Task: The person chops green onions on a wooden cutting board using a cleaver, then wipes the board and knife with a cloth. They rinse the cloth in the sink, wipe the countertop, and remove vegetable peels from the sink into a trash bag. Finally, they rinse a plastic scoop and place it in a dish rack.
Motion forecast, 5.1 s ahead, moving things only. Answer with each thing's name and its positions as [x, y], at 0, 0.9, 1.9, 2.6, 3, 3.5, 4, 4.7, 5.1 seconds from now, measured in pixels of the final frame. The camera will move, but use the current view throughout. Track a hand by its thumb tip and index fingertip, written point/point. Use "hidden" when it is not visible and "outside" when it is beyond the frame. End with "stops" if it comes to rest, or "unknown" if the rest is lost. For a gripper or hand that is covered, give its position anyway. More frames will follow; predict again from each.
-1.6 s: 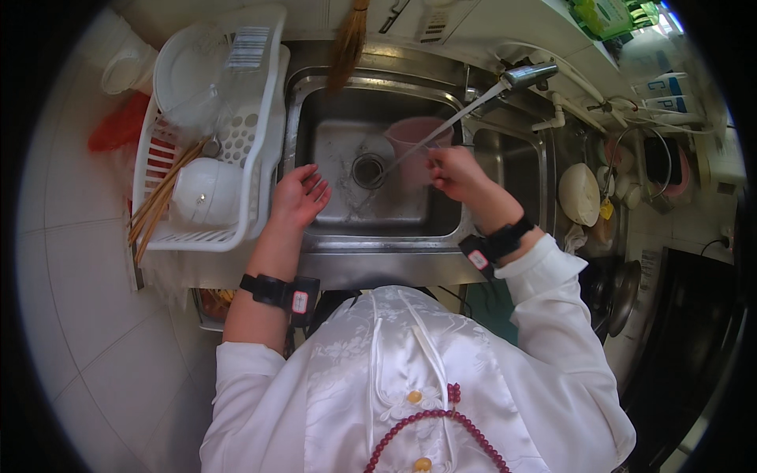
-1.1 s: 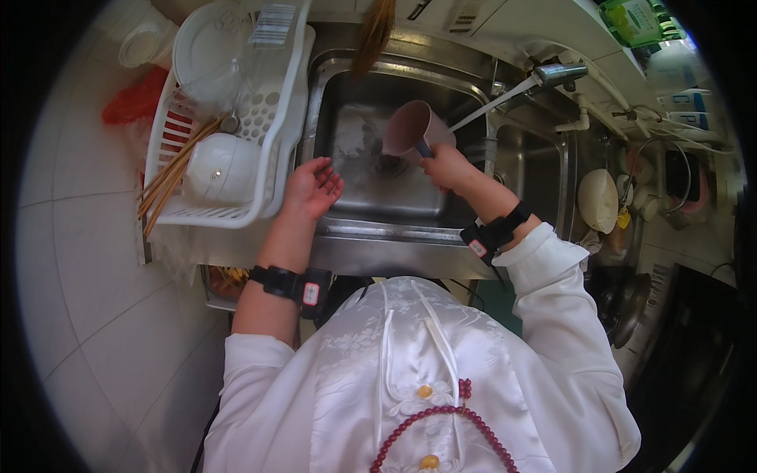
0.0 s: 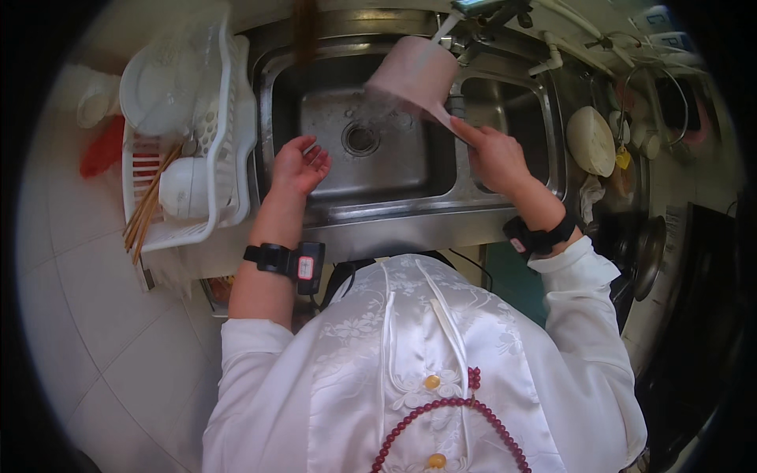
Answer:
pink plastic scoop: [414, 76] [411, 89] [465, 93] [566, 70] [592, 67] [594, 85] stops
chrome faucet lever: hidden [439, 32] [439, 32] [439, 32] [439, 32] [439, 32] [456, 36] [448, 30] [448, 30]
left hand: [307, 137]/[313, 138] [309, 114]/[312, 125] [358, 109]/[369, 118] [362, 77]/[374, 79] [351, 79]/[364, 81] [358, 93]/[370, 99] [317, 136]/[319, 139] [306, 212]/[301, 198] [305, 210]/[300, 197]
right hand: [474, 151]/[453, 121] [444, 103]/[436, 110] [498, 188]/[494, 153] [563, 130]/[569, 118] [574, 94]/[578, 94] [586, 91]/[587, 96] [440, 46]/[440, 46] [426, 62]/[427, 57] [405, 75]/[404, 75]

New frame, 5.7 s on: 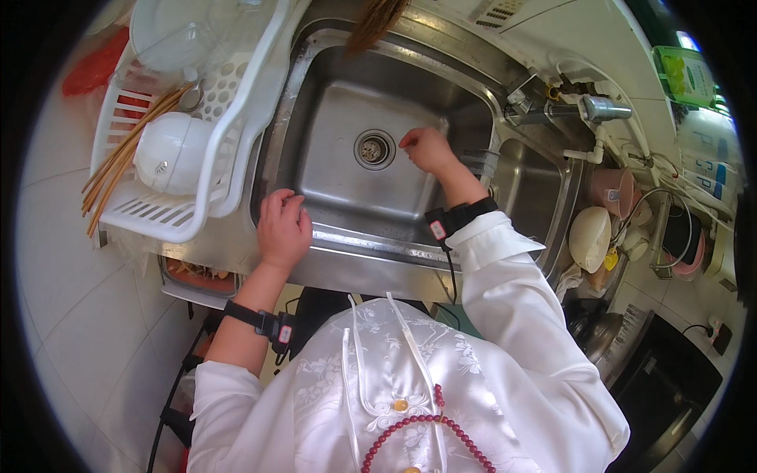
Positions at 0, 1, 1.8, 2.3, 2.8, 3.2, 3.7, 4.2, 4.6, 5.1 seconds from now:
white dishcloth: [569, 281] [569, 281] [549, 291] [484, 253] [491, 254] [500, 256] [532, 276] [559, 327] hidden hidden
left hand: [302, 211]/[300, 199] [354, 161]/[369, 115] [384, 212]/[387, 176] [440, 192]/[456, 162] [482, 215]/[478, 222] [501, 186]/[495, 191] [546, 243]/[547, 251] [534, 327]/[533, 322] [489, 417]/[488, 414] [447, 455]/[448, 451]
right hand: [406, 155]/[401, 133] [453, 222]/[461, 203] [535, 258]/[551, 252] [431, 268]/[448, 247] [480, 232]/[486, 229] [500, 304]/[496, 287] [485, 411]/[487, 400] [485, 419]/[483, 411] [429, 462]/[425, 456] outside

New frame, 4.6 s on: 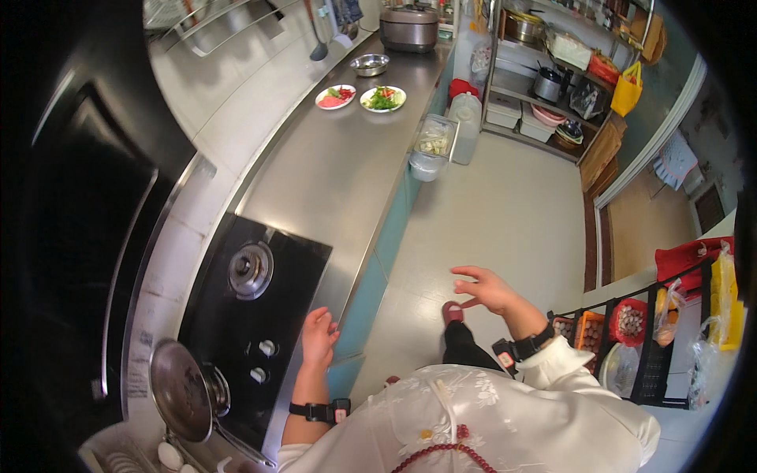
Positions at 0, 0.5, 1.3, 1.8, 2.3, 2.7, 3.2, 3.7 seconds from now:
steel bowl of chopped greens: [369, 65] [369, 65] [369, 65] [367, 70] [401, 50] [448, 29] [491, 29] [414, 108]
left hand: [328, 315]/[326, 309] [394, 207]/[388, 206] [408, 121]/[404, 127] [403, 111]/[397, 117] [404, 76]/[396, 88] [475, 50]/[437, 59] [567, 87]/[545, 98] [445, 114]/[419, 146]
right hand: [455, 283]/[451, 273] [523, 183]/[517, 184] [442, 73]/[440, 78] [380, 72]/[381, 79] [417, 50]/[416, 52] [468, 28]/[452, 30] [512, 34]/[507, 39] [420, 89]/[409, 95]

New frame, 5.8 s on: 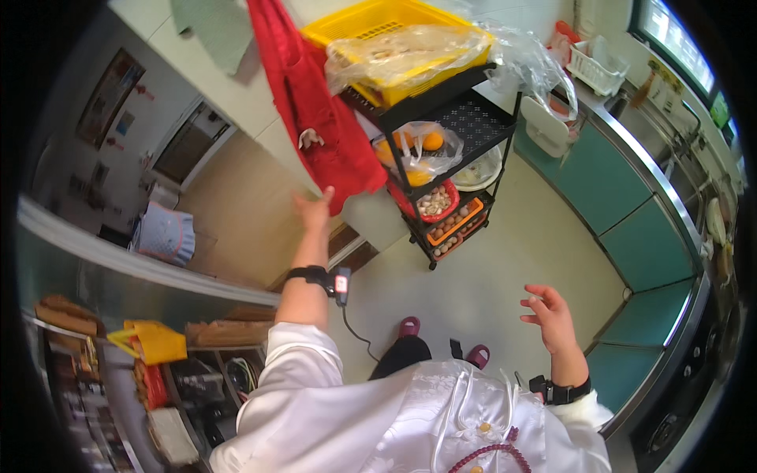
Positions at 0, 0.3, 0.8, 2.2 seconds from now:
red apron: [313, 112] [311, 97] [299, 115] [438, 160]
left hand: [334, 190]/[301, 190] [327, 174]/[342, 166] [319, 203]/[321, 182] [467, 270]/[464, 264]
right hand: [530, 304]/[527, 292] [426, 261]/[428, 231] [316, 177]/[321, 175] [503, 274]/[504, 270]

